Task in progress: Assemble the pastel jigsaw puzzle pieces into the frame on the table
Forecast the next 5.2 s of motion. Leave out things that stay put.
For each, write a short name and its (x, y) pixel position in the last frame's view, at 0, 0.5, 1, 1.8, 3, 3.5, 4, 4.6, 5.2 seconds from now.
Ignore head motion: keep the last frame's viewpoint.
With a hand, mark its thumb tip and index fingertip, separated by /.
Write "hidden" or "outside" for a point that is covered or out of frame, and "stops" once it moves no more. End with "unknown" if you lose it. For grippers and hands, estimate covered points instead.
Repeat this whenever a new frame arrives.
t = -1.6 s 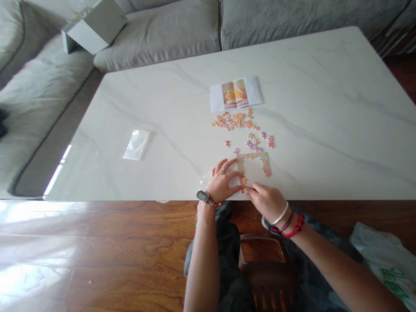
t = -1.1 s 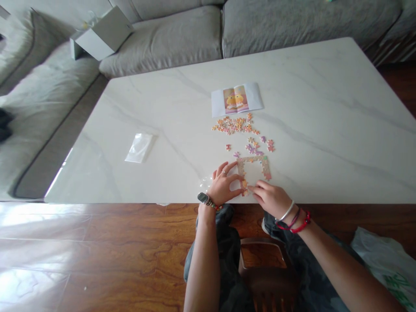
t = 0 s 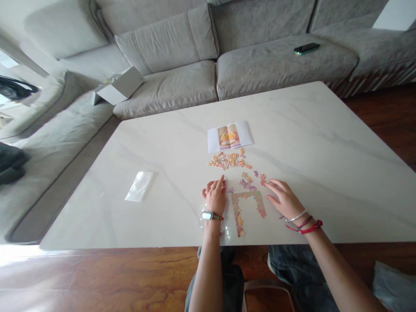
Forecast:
dark pink puzzle piece: (224, 179) (256, 195) (253, 229) (249, 233) (244, 232) (244, 233) (244, 234) (249, 232) (245, 235)
left hand: (222, 189)/(225, 177) (247, 208)/(242, 186) (234, 218)/(235, 203) (240, 222)/(243, 212) (239, 222)/(242, 208) stops
right hand: (270, 195)/(263, 185) (262, 206)/(256, 195) (256, 231)/(256, 230) (251, 235)/(250, 233) (246, 237)/(242, 233) (245, 238)/(245, 236) (247, 237)/(242, 239) (253, 237)/(248, 230) (248, 236)/(251, 236)

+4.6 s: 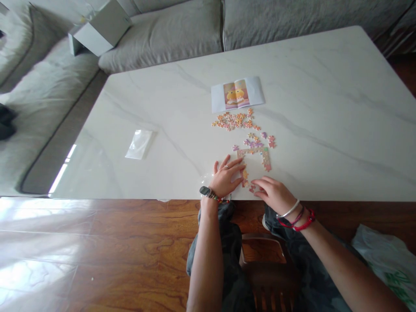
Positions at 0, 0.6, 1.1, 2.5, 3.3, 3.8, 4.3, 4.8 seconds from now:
dark pink puzzle piece: (252, 188) (248, 190) (278, 151) hidden (279, 150) stops
pink puzzle piece: (272, 138) (272, 138) (272, 138) (270, 140) (249, 176) (247, 186) (290, 139) (281, 138)
left hand: (241, 180)/(246, 167) (241, 180)/(246, 168) (240, 176)/(244, 166) (222, 162)/(225, 157) (218, 164)/(221, 158) (222, 165)/(226, 160) (220, 159)/(223, 154) (220, 154)/(224, 150)
right hand: (255, 193)/(250, 188) (250, 192)/(253, 192) (282, 152)/(284, 154) (271, 140)/(271, 139) (251, 178)/(251, 177) (248, 191)/(249, 191) (290, 143)/(291, 143) (278, 140)/(276, 139)

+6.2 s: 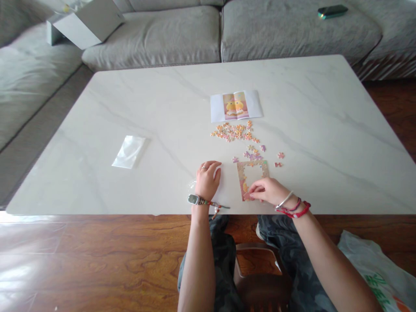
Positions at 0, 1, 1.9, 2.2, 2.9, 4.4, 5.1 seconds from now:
pink puzzle piece: (248, 196) (247, 198) (273, 178) (272, 182) (269, 185) (283, 165) hidden
left hand: (219, 170)/(223, 165) (221, 172)/(224, 167) (229, 171)/(233, 167) (238, 172)/(242, 168) (235, 173)/(239, 169) (225, 166)/(229, 162) (225, 166)/(230, 161)
right hand: (250, 196)/(249, 197) (251, 196)/(247, 195) (276, 182)/(271, 178) (275, 182)/(276, 183) (271, 188)/(272, 187) (284, 168)/(280, 169) (282, 156)/(282, 151)

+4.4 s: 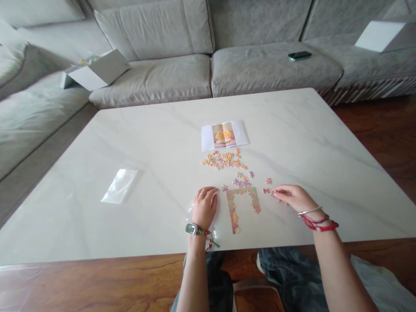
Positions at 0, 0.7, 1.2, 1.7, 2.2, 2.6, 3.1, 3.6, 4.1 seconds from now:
pink puzzle piece: (272, 192) hidden hidden hidden (280, 189) stops
yellow-orange puzzle piece: (240, 175) (240, 175) (240, 175) (240, 175) (243, 178) (259, 212) stops
left hand: (216, 196)/(220, 191) (216, 196)/(221, 191) (213, 198)/(217, 193) (212, 194)/(216, 189) (209, 193)/(212, 188) (224, 199)/(229, 193) (254, 221)/(257, 218) (255, 219)/(258, 213) (258, 218)/(259, 214)
right hand: (273, 196)/(270, 196) (271, 182)/(271, 176) (270, 184)/(267, 183) (256, 182)/(252, 179) (246, 179)/(244, 180) (263, 213)/(262, 212) (262, 214)/(261, 215) (262, 215)/(262, 219) (262, 215)/(262, 219)

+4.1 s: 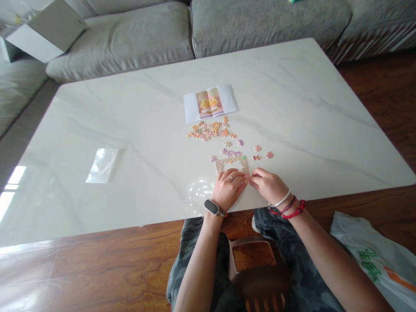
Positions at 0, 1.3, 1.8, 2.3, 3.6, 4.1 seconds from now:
left hand: (245, 184)/(247, 180) (242, 180)/(243, 181) (234, 175)/(231, 164) (216, 174)/(222, 165) (206, 169)/(204, 158) (198, 159)/(198, 153)
right hand: (250, 181)/(250, 185) (251, 175)/(248, 177) (246, 175)/(243, 170) (245, 170)/(237, 163) (255, 155)/(250, 148) (247, 143)/(241, 142)

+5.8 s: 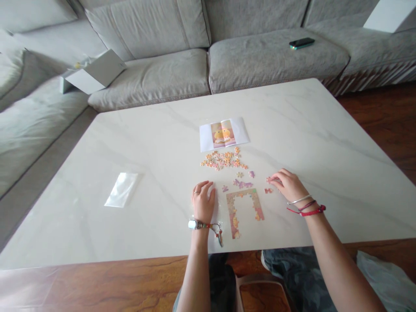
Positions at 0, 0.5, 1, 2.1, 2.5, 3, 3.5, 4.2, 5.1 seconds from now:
pink puzzle piece: (282, 188) (282, 188) (282, 188) hidden hidden hidden (275, 185) (264, 208) (262, 216)
left hand: (213, 190)/(213, 184) (211, 190)/(211, 184) (212, 190)/(211, 185) (226, 204)/(230, 197) (227, 200)/(229, 191) (221, 195)/(221, 187) (221, 195)/(221, 187) (218, 197)/(218, 190) (219, 200)/(218, 193)
right hand: (271, 181)/(272, 183) (284, 178)/(284, 177) (285, 192)/(284, 188) (261, 199)/(253, 191) (261, 193)/(252, 184) (274, 188)/(269, 183) (278, 186)/(273, 184) (267, 209)/(270, 210) (264, 217)/(271, 219)

